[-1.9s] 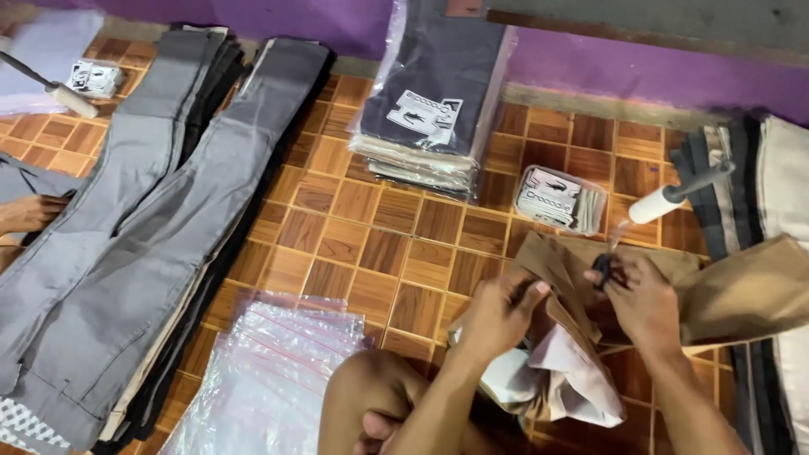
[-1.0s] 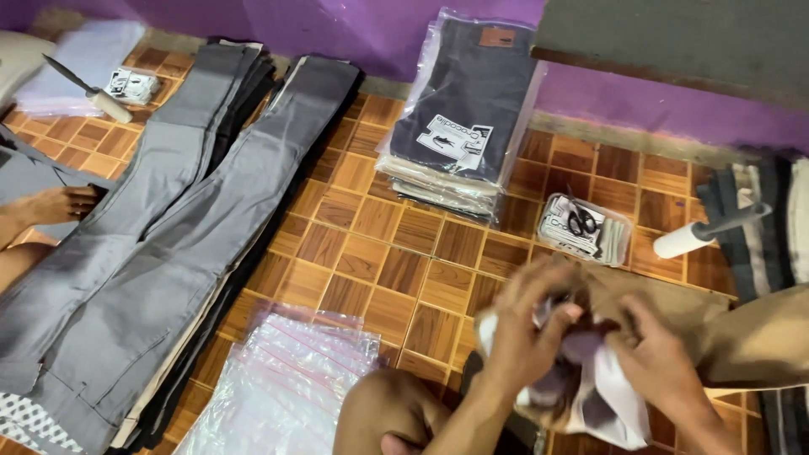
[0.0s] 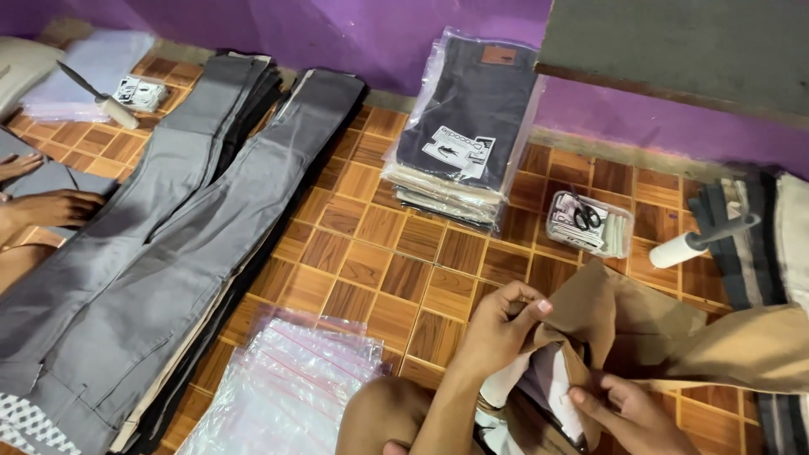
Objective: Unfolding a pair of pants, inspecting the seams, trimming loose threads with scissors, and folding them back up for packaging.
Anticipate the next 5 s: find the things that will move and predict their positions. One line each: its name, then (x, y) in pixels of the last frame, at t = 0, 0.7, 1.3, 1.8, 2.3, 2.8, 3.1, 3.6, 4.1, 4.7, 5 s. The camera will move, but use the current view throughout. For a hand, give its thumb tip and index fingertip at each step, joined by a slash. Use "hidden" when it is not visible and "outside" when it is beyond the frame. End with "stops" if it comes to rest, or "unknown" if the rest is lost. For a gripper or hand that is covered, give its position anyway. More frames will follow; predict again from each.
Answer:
khaki brown pants: (607, 348) (605, 342) (599, 348) (599, 351) (598, 349) (605, 342) (615, 344) (613, 355) (612, 357) (621, 360) (614, 363)
left hand: (545, 306)/(544, 311) (575, 395)/(555, 375) (546, 341)/(544, 334) (543, 341)/(543, 338) (558, 363)/(551, 361) (569, 332)/(552, 321) (568, 335)/(548, 341) (556, 346)/(549, 340) (568, 350)/(562, 358) (550, 365)/(532, 350) (556, 350)/(532, 354)
right hand: (583, 393)/(571, 384) (589, 404)/(579, 387) (617, 385)/(606, 372) (623, 381)/(614, 366) (614, 395)/(598, 379) (639, 378)/(624, 363) (660, 379)/(661, 368) (674, 414)/(655, 397) (606, 374)/(594, 386) (678, 364)/(663, 357) (683, 376)/(672, 368)

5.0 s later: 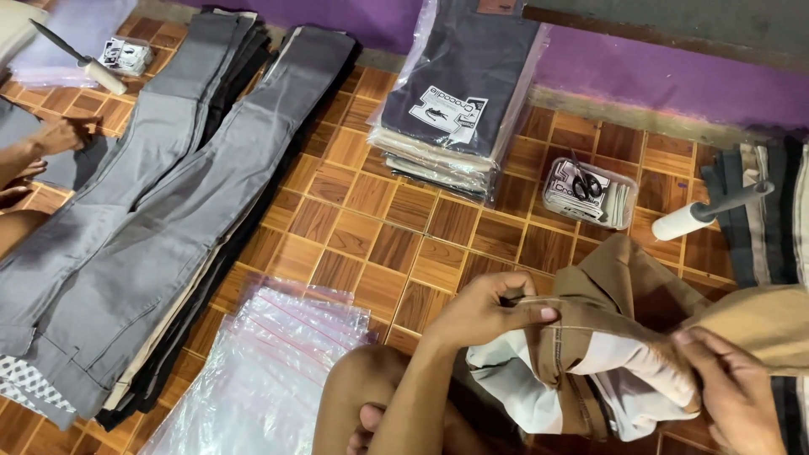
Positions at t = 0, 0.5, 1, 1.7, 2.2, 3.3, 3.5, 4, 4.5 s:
khaki brown pants: (613, 329) (615, 320) (618, 321) (629, 318) (642, 324) (644, 329) (642, 330) (620, 307) (635, 296)
left hand: (550, 316)/(525, 320) (598, 364)/(571, 360) (579, 351)/(558, 333) (579, 326)/(562, 292) (550, 336)/(555, 316) (553, 348)/(532, 327) (514, 298)/(527, 286) (506, 252)/(520, 260) (560, 331)/(571, 288)
right hand: (687, 341)/(676, 332) (600, 385)/(594, 362) (626, 344)/(619, 337) (631, 366)/(624, 343) (720, 335)/(699, 332) (687, 336)/(680, 347) (702, 341)/(698, 336) (698, 335)/(697, 315) (666, 342)/(684, 328)

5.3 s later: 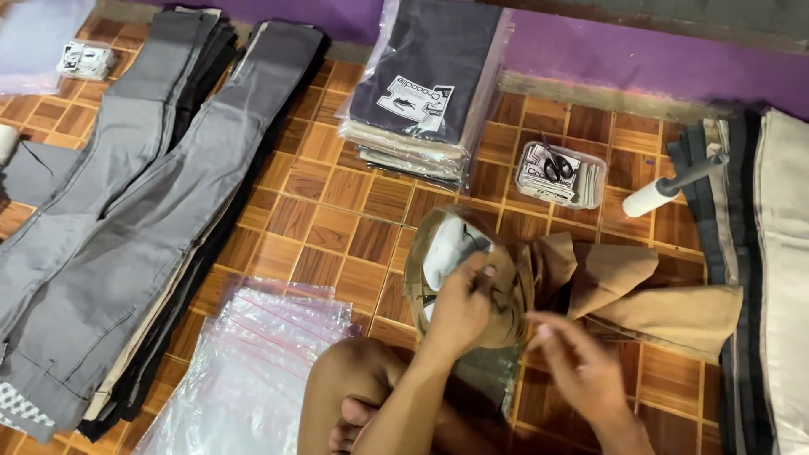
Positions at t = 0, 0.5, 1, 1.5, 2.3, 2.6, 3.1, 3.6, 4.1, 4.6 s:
khaki brown pants: (537, 281) (537, 285) (559, 345) (562, 307) (510, 306) (499, 291) (536, 332) (552, 268) (538, 340) (537, 303)
left hand: (488, 278)/(499, 260) (476, 262)/(484, 254) (464, 277)/(479, 243) (510, 283)/(505, 286) (456, 253)/(457, 254) (544, 302)/(533, 287) (521, 352)/(504, 340) (495, 269)/(508, 245) (523, 315)/(543, 307) (494, 269)/(482, 256)
right hand: (538, 337)/(535, 314) (566, 331)/(566, 321) (631, 333)/(611, 319) (596, 301)/(625, 290) (561, 339)/(569, 327) (587, 339)/(587, 334) (614, 368)/(575, 320) (630, 290)/(643, 299) (645, 363)/(635, 361) (727, 346)/(736, 362)

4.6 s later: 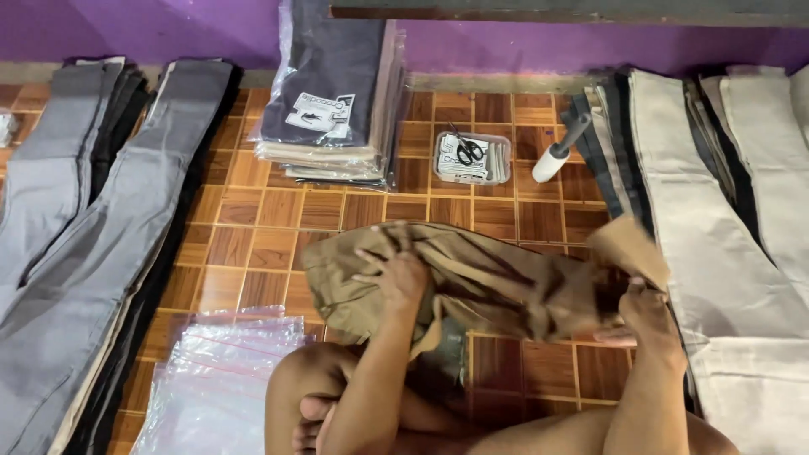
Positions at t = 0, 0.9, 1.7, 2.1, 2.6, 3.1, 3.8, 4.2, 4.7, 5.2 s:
khaki brown pants: (468, 278) (426, 283) (394, 282) (383, 282) (378, 293) (383, 287) (392, 277) (395, 296) (395, 270) (396, 269)
left hand: (415, 254)/(405, 246) (426, 231)/(426, 228) (388, 299)/(386, 299) (421, 285)/(420, 287) (422, 266)/(403, 241) (463, 304)/(452, 301) (384, 305)/(374, 276) (442, 302)/(432, 295) (441, 290)/(423, 239) (479, 287)/(472, 256)
right hand: (635, 278)/(648, 290) (600, 331)/(611, 357) (560, 282)/(567, 288) (517, 291)/(525, 299) (540, 314)/(540, 320) (553, 264)/(558, 262) (518, 320)/(509, 314) (589, 312)/(582, 312) (602, 281)/(615, 283) (562, 278)/(561, 267)

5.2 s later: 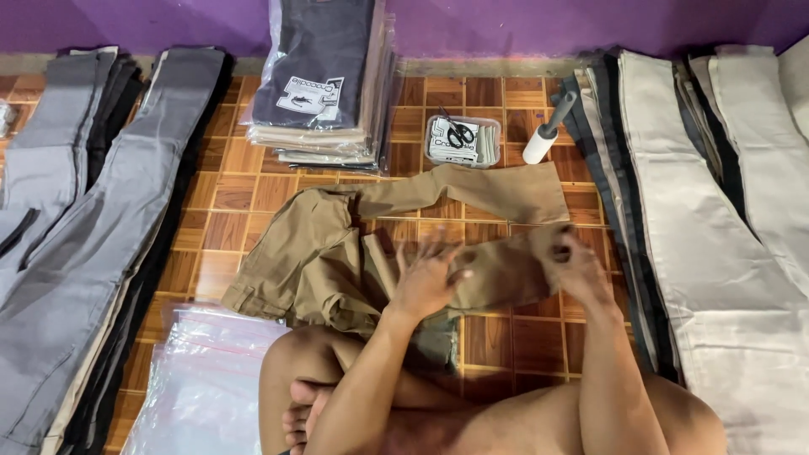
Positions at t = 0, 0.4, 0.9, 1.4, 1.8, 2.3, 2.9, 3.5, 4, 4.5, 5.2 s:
khaki brown pants: (386, 253) (371, 248) (362, 253) stops
left hand: (468, 270)/(461, 239) (472, 269)/(471, 246) (451, 236)/(446, 237) (455, 255)/(458, 227) (446, 233)/(450, 225) (431, 229)/(433, 217) (455, 240)/(450, 232) (443, 239)/(442, 240) (461, 252)/(465, 252) (459, 253)/(459, 255) (460, 263)/(465, 262)
right hand: (552, 261)/(551, 251) (512, 254)/(521, 234) (516, 241)/(517, 224) (484, 243)/(467, 237) (494, 253)/(494, 230) (501, 247)/(502, 228) (474, 256)/(475, 244) (483, 271)/(474, 255) (477, 251)/(471, 248) (481, 248)/(474, 256) (480, 247)/(476, 253)

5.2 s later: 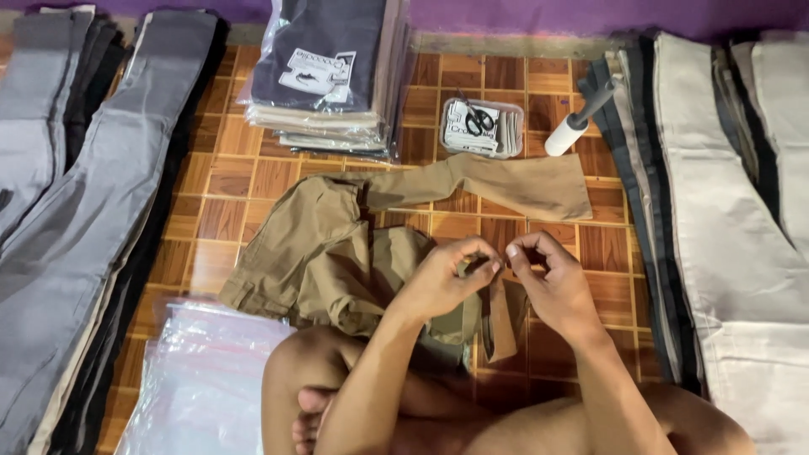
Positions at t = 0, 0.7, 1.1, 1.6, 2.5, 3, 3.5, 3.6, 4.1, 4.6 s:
khaki brown pants: (382, 255) (344, 230) (342, 231) (359, 246) (379, 253) (378, 253) (379, 255) (379, 256) (378, 255) (355, 242)
small black-handled scissors: (477, 120) (469, 119) (466, 99) (511, 257) (504, 256) (508, 254) (508, 252) (507, 255) (536, 235) (494, 147)
left hand: (492, 267)/(498, 266) (438, 227)/(440, 230) (427, 218)/(433, 220) (445, 228)/(448, 232) (471, 240)/(469, 242) (477, 243)/(476, 245) (478, 243)/(475, 245) (478, 243)/(476, 245) (469, 231)/(474, 216) (438, 211)/(419, 219)
right hand: (510, 249)/(505, 255) (479, 132)/(487, 130) (483, 126)/(488, 123) (517, 287)/(534, 263) (504, 279)/(527, 252) (511, 270)/(532, 253) (507, 272)/(533, 250) (508, 271)/(533, 250) (531, 248)/(545, 239) (501, 160)/(498, 153)

